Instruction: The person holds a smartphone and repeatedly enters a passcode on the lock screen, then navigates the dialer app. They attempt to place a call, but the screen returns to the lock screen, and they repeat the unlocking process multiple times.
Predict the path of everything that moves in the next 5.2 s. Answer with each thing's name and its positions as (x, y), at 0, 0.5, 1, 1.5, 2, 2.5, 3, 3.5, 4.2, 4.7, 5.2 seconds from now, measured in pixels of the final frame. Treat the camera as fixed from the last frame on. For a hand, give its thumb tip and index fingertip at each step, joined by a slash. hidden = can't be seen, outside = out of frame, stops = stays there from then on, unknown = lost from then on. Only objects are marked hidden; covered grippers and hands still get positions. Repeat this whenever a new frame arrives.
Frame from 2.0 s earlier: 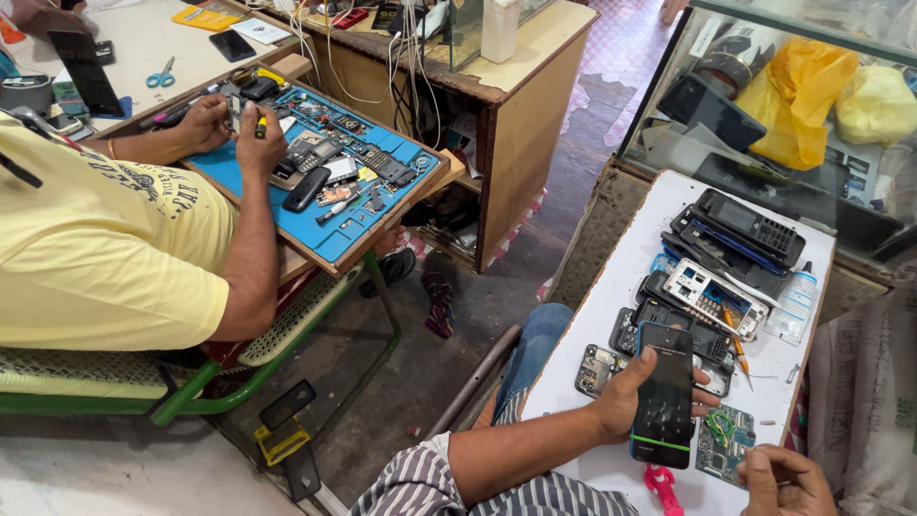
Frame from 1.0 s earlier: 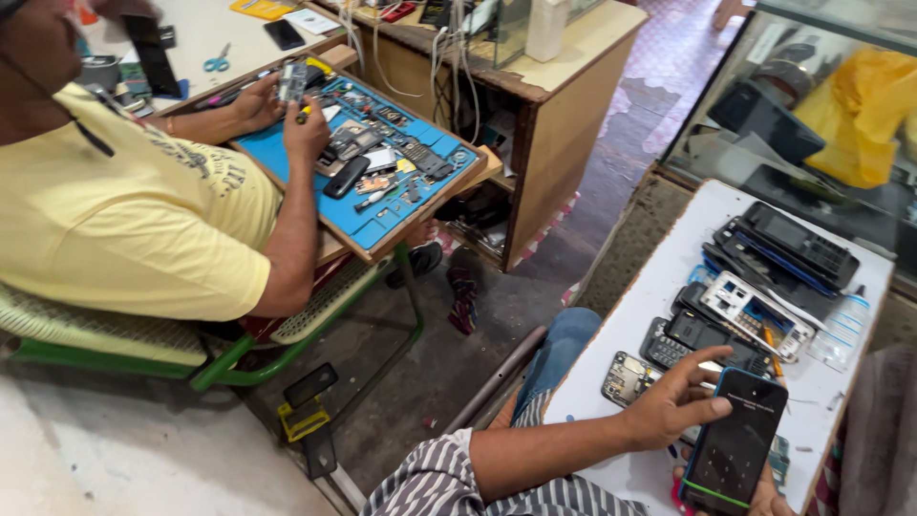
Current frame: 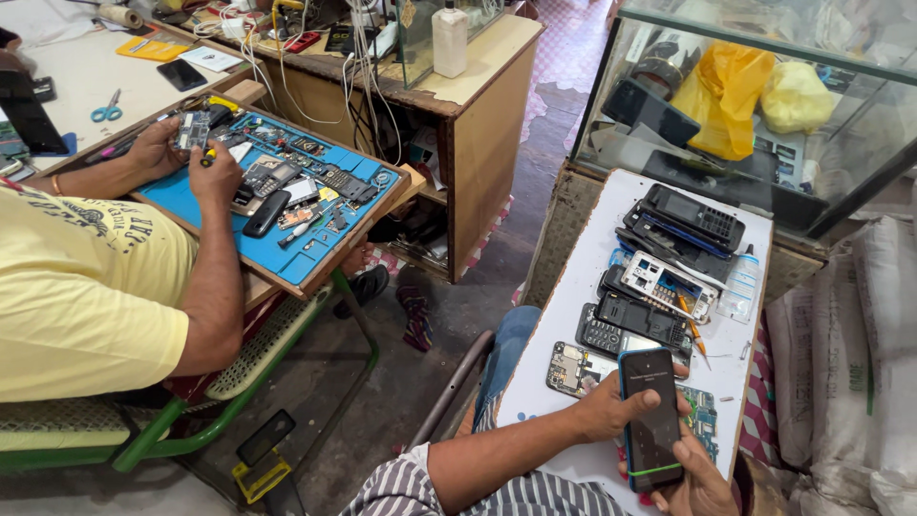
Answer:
left hand: (659, 395)/(681, 376) (649, 405)/(689, 375) (643, 412)/(685, 368) (642, 416)/(685, 387) (649, 413)/(688, 387) (635, 390)/(692, 390) (621, 382)/(694, 391) (615, 370)/(692, 390) (618, 376)/(695, 391) (619, 377)/(697, 391) (608, 358)/(692, 390)
right hand: (682, 442)/(655, 408) (686, 444)/(658, 413) (687, 446)/(657, 415) (686, 449)/(658, 418) (695, 455)/(655, 418) (692, 457)/(651, 419) (677, 452)/(646, 425) stops

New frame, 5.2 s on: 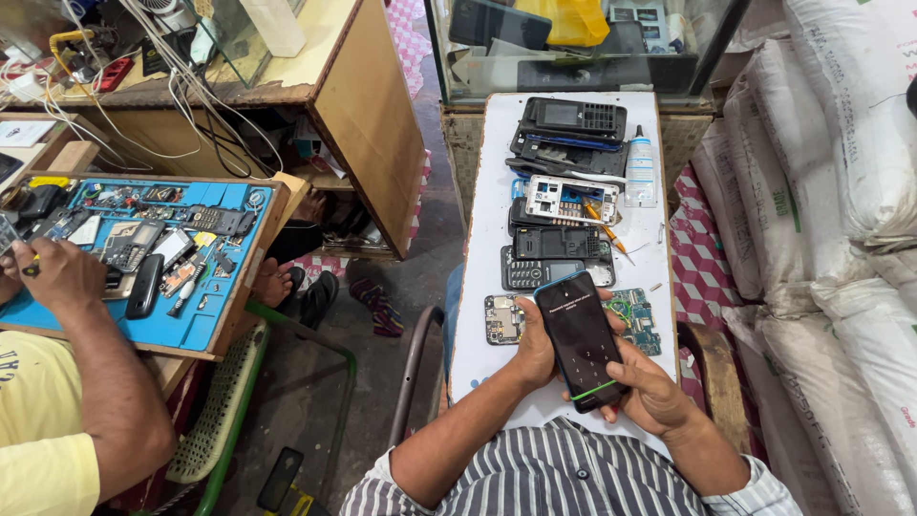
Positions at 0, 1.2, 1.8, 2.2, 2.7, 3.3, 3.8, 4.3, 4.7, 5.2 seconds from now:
black smartphone with blue edge and green rubber band: (582, 341) (580, 343) (587, 339) (581, 341) (579, 341) (581, 343) (583, 346) (596, 339) (613, 332) (608, 331)
left hand: (515, 300)/(605, 294) (520, 297)/(603, 311) (517, 298)/(608, 303) (517, 293)/(607, 312) (515, 294)/(607, 311) (516, 292)/(607, 309) (520, 292)/(608, 311) (549, 298)/(600, 289) (268, 126)/(223, 97) (339, 156)/(350, 139)
right hand: (614, 361)/(580, 335) (610, 365)/(578, 339) (618, 368)/(582, 334) (611, 371)/(578, 342) (610, 374)/(577, 344) (612, 374)/(578, 341) (614, 374)/(582, 345) (633, 371)/(589, 338) (647, 363)/(602, 328) (637, 356)/(598, 324)

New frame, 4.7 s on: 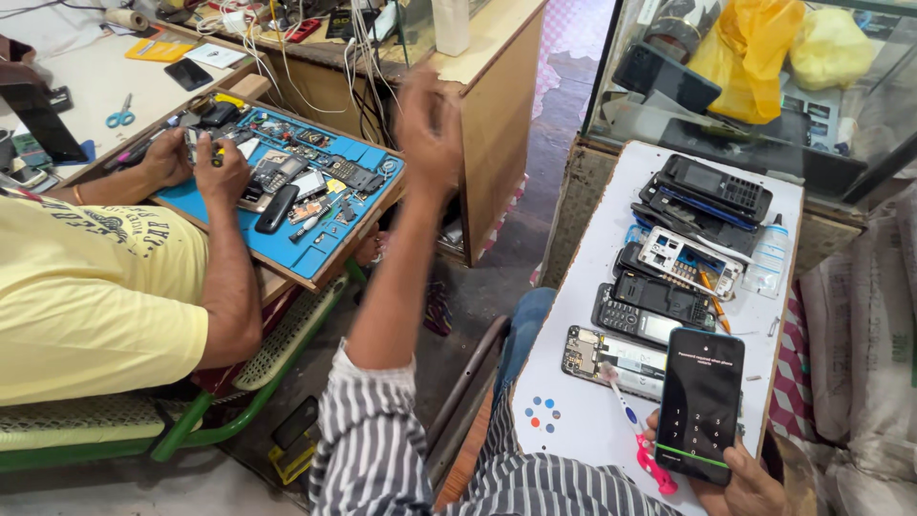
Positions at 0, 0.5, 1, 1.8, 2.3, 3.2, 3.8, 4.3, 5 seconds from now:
left hand: (453, 107)/(427, 72) (491, 150)/(502, 140) (553, 319)/(549, 310) (550, 313)/(542, 313) (553, 315)/(545, 312) (553, 313)/(547, 309) (553, 314)/(548, 308) (551, 312)/(547, 305) (664, 377)/(656, 319)
right hand: (732, 450)/(685, 398) (722, 438)/(681, 393) (718, 432)/(684, 391) (716, 436)/(684, 395) (718, 440)/(679, 402) (717, 442)/(679, 402) (718, 442)/(680, 401) (710, 440)/(671, 401) (707, 427)/(682, 395)

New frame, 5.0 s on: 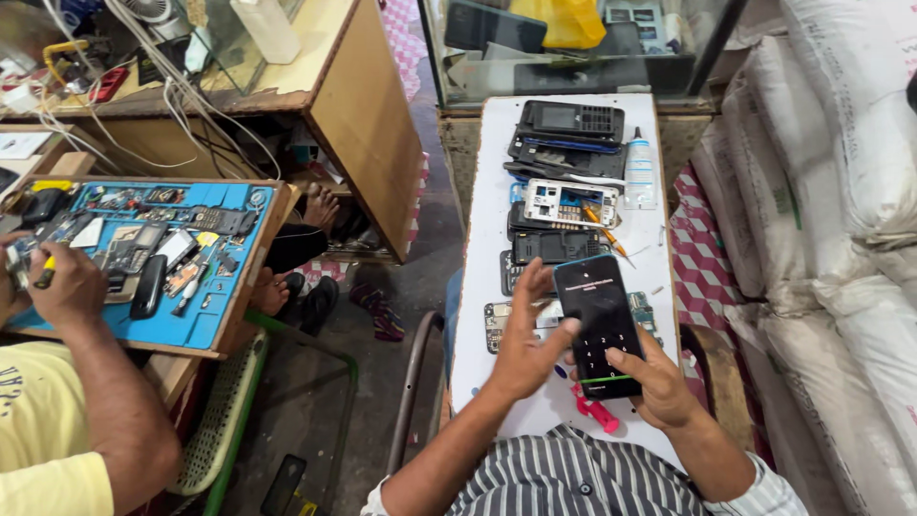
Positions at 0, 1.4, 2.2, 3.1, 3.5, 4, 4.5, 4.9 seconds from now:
black smartphone with blue edge and green rubber band: (602, 328) (572, 314) (571, 312) (562, 310) (553, 311) stops
left hand: (565, 323)/(541, 271) (518, 272)/(592, 277) (517, 270)/(591, 275) (498, 285)/(569, 271) (485, 301)/(555, 267) (485, 299)/(551, 265) (491, 293)/(555, 265) (491, 289)/(555, 264)
right hand: (618, 351)/(593, 327) (606, 367)/(586, 318) (594, 375)/(582, 319) (600, 362)/(588, 317) (592, 371)/(585, 326) (589, 374)/(587, 327) (598, 368)/(581, 328) (599, 364)/(580, 328)

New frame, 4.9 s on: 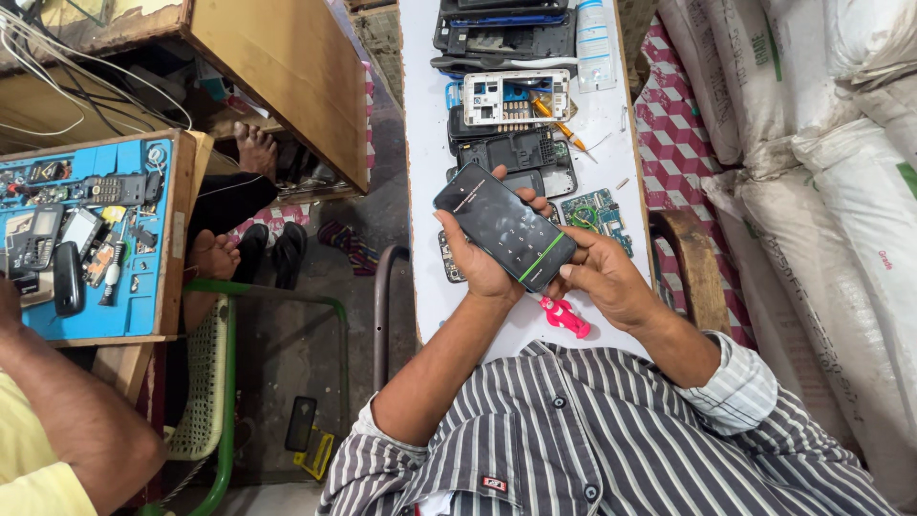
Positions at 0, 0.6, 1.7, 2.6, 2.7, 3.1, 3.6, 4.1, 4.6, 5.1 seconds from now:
black smartphone with blue edge and green rubber band: (506, 226) (508, 227) (515, 225) (512, 221) (513, 222) (516, 222) (513, 224) (514, 223) (521, 221) (526, 224)
left hand: (431, 212)/(500, 169) (437, 210)/(505, 171) (442, 209)/(507, 177) (444, 206)/(510, 181) (446, 204)/(510, 180) (450, 205)/(515, 171) (446, 208)/(510, 174) (439, 211)/(509, 172) (440, 207)/(520, 171) (443, 207)/(528, 174)
right hand: (564, 271)/(540, 236) (566, 270)/(545, 236) (558, 282)/(552, 230) (572, 260)/(559, 228) (572, 260)/(559, 227) (561, 282)/(561, 228) (572, 264)/(559, 230) (580, 250)/(565, 227) (590, 247)/(574, 234) (591, 247)/(579, 241)

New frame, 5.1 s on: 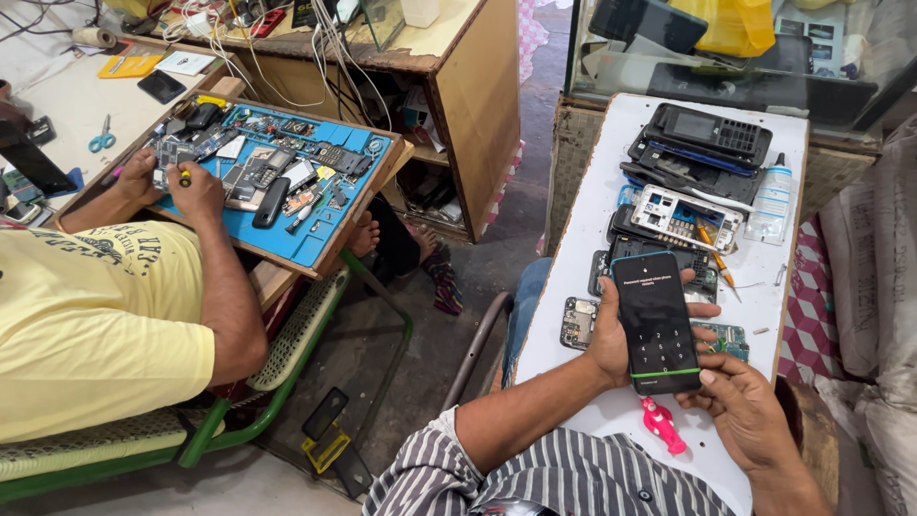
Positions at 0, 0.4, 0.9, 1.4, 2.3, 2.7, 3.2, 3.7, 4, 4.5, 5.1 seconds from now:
black smartphone with blue edge and green rubber band: (656, 324) (663, 331) (664, 331) (658, 327) (661, 328) (662, 327) (660, 325) (662, 330) (668, 335) (653, 340) (669, 343)
left hand: (596, 274)/(684, 280) (610, 279)/(699, 294) (612, 280)/(698, 294) (603, 275)/(686, 289) (606, 278)/(690, 289) (608, 278)/(689, 288) (600, 275)/(686, 289) (605, 276)/(691, 294) (614, 279)/(700, 305) (623, 280)/(701, 307) (644, 280)/(723, 308)
right hand: (707, 375)/(695, 364) (710, 382)/(699, 368) (712, 380)/(701, 370) (716, 373)/(698, 367) (712, 375)/(696, 368) (711, 374)/(696, 365) (711, 373)/(695, 365) (714, 378)/(700, 366) (713, 378)/(703, 373) (691, 375)/(683, 373) (701, 383)/(693, 389)

